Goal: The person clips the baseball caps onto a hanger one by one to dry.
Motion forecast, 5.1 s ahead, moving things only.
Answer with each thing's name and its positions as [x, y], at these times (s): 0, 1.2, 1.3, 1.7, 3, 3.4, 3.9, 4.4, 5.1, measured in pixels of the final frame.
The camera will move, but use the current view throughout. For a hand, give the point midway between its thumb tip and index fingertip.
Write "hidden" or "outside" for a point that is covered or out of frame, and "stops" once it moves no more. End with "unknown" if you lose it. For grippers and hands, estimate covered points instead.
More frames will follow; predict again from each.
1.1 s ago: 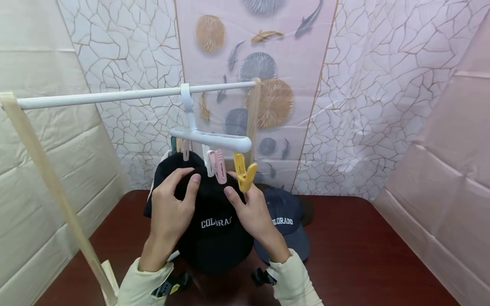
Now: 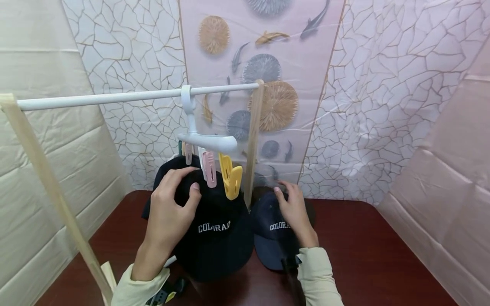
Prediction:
black Colorado baseball cap: [215, 226] [221, 219] [221, 219] [218, 223] [240, 232] stops
navy Colorado baseball cap: [274, 226] [282, 229] [283, 230] [283, 240] [281, 266] [286, 271] [299, 271] [284, 274] [289, 271]
white hanger with colored clips: [201, 140] [202, 134] [203, 134] [203, 132] [207, 133] [209, 134] [215, 133] stops
left hand: [203, 176] [204, 172] [205, 172] [205, 172] [204, 174] [219, 160] [234, 154] [252, 141] [252, 146]
right hand: [282, 184] [296, 187] [296, 188] [294, 195] [290, 201] [289, 200] [288, 202] [286, 203] [286, 205]

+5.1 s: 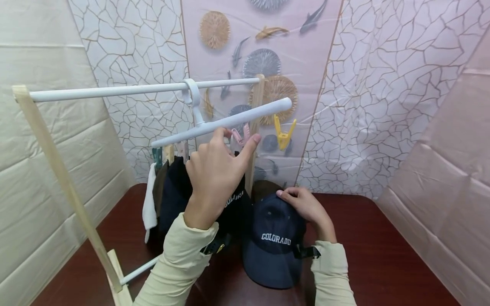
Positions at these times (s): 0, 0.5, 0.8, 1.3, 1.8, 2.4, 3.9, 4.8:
white hanger with colored clips: [214, 126] [210, 127] [203, 129] [191, 139] [192, 148] [199, 147] stops
left hand: [250, 139] [227, 150] [212, 147] [198, 158] [201, 169] [214, 167] [215, 165] [215, 162]

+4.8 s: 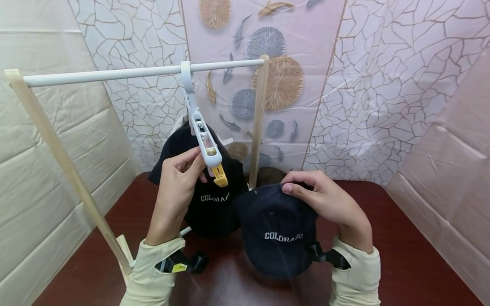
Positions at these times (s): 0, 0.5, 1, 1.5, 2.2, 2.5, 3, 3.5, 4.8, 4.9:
navy Colorado baseball cap: [278, 231] [269, 232] [252, 228] [236, 229] [220, 227] [217, 224] [214, 221] [217, 220] [211, 217] [211, 217]
right hand: [287, 190] [279, 193] [263, 189] [249, 189] [227, 189] [226, 186] [223, 182] [223, 174] [220, 168] [219, 167]

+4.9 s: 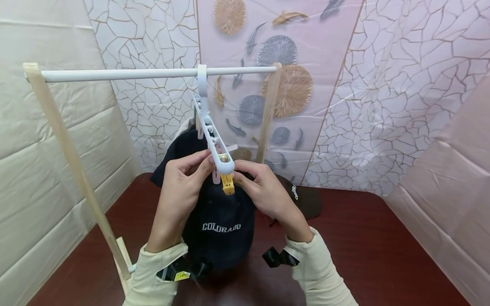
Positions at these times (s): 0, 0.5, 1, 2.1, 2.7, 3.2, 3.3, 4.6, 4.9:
navy Colorado baseball cap: [220, 223] [221, 223] [221, 222] [226, 219] [227, 219] [228, 218] [228, 217] [238, 216] [238, 215]
white hanger with colored clips: [212, 136] [211, 134] [212, 131] [215, 126] [213, 126] [216, 126] [217, 126] [222, 124] [221, 124]
right hand: [230, 172] [233, 171] [246, 174] [282, 171] [288, 183] [289, 186] [288, 185] [288, 188] [292, 188]

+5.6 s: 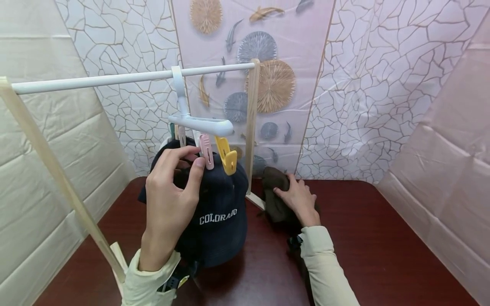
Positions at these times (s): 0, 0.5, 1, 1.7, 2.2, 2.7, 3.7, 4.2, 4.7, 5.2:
navy Colorado baseball cap: [217, 212] [219, 214] [221, 213] [217, 211] [222, 205] [223, 204] [223, 207] [220, 208] [215, 210] [207, 211]
brown Colorado baseball cap: [282, 201] [282, 215] [281, 239] [285, 239] [286, 240] [293, 248] [282, 256] [269, 259] [267, 264] [254, 264]
left hand: [207, 154] [210, 155] [209, 154] [210, 153] [211, 153] [213, 154] [216, 157] [215, 158] [210, 159] [197, 159]
right hand: [285, 180] [291, 188] [285, 217] [272, 196] [267, 201] [271, 211] [283, 209] [283, 215] [280, 226] [273, 228]

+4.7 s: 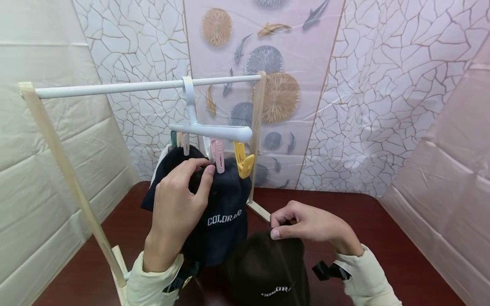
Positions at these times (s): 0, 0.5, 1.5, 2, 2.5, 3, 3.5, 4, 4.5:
navy Colorado baseball cap: [222, 215] [214, 215] [206, 193] [206, 193] [206, 193] [206, 193] [206, 193] [206, 193] hidden
brown Colorado baseball cap: [269, 272] [257, 271] [234, 253] [231, 250] [225, 250] [228, 249] [231, 255] [231, 255] [228, 254]
white hanger with colored clips: [205, 130] [200, 131] [192, 135] [194, 137] [187, 138] [193, 140] [197, 139] stops
left hand: [216, 165] [204, 164] [188, 164] [209, 167] [210, 162] [216, 168] [228, 174] [231, 177] [232, 178]
right hand: [283, 234] [275, 235] [246, 211] [242, 207] [238, 206] [241, 205] [242, 212] stops

